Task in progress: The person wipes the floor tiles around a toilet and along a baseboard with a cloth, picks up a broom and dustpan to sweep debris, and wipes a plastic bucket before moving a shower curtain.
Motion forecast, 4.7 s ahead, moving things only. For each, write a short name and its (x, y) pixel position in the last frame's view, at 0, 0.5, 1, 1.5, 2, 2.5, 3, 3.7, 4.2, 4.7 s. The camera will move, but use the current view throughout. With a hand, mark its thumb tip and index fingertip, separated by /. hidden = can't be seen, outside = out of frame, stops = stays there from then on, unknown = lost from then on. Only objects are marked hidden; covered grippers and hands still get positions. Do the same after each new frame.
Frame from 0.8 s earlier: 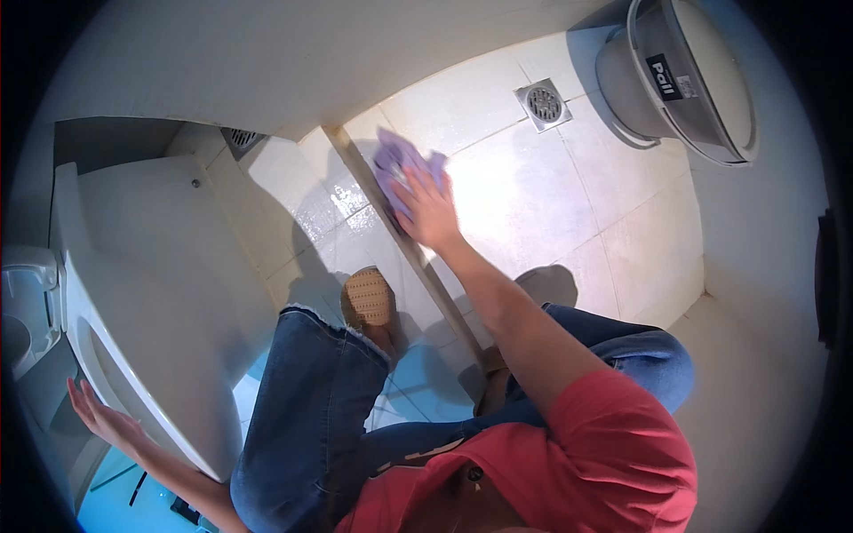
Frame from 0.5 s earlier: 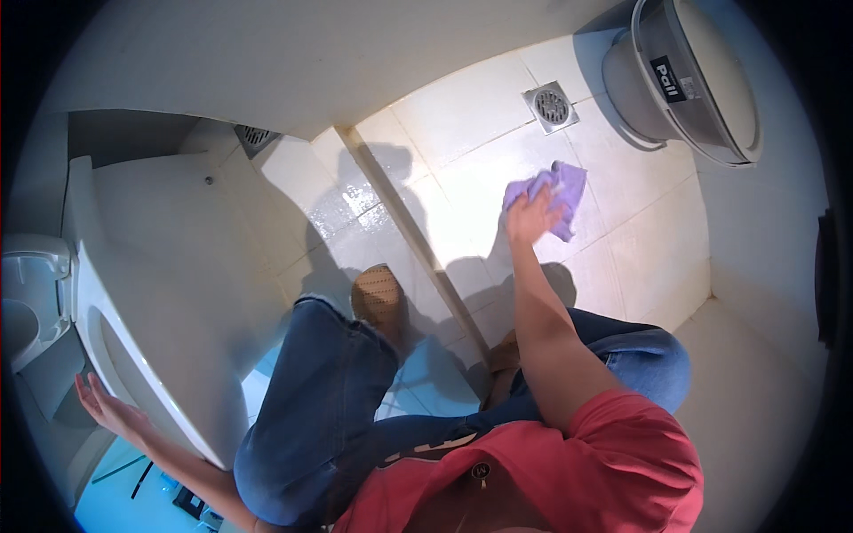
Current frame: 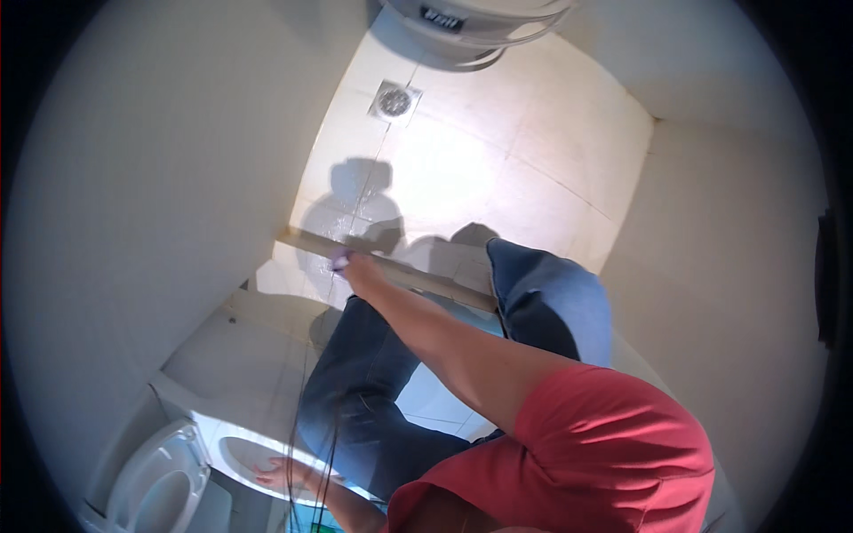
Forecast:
purple cloth: (341, 263) (259, 510) (766, 426) hidden hidden hidden hidden hidden hidden hidden
left hand: (266, 460)/(250, 466) (209, 521)/(238, 475) unknown
right hand: (339, 274)/(339, 263) outside/(241, 480) unknown

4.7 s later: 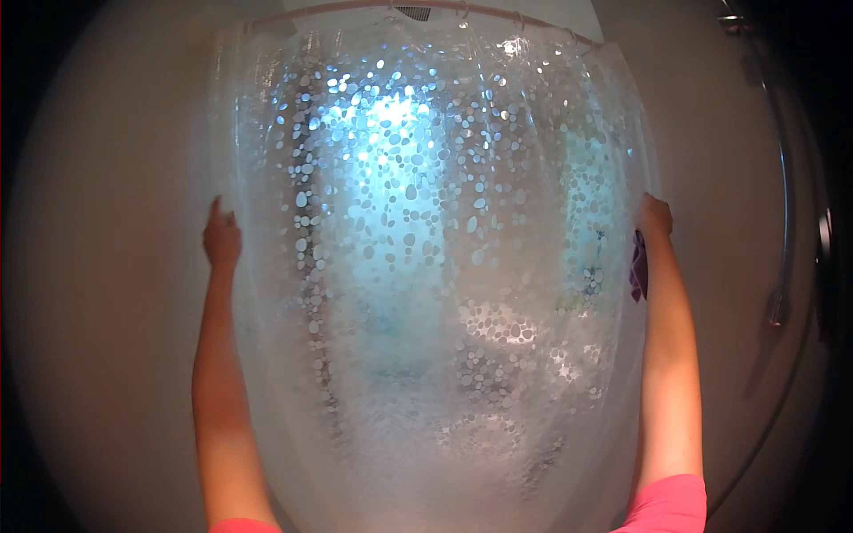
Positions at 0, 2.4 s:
purple cloth: (640, 266) (548, 402)
translucent patterned shower curtain: (429, 273) (483, 461)
left hand: (225, 214)/(210, 195) (410, 477)/(409, 461)
right hand: (635, 207)/(639, 204) (532, 346)/(572, 325)

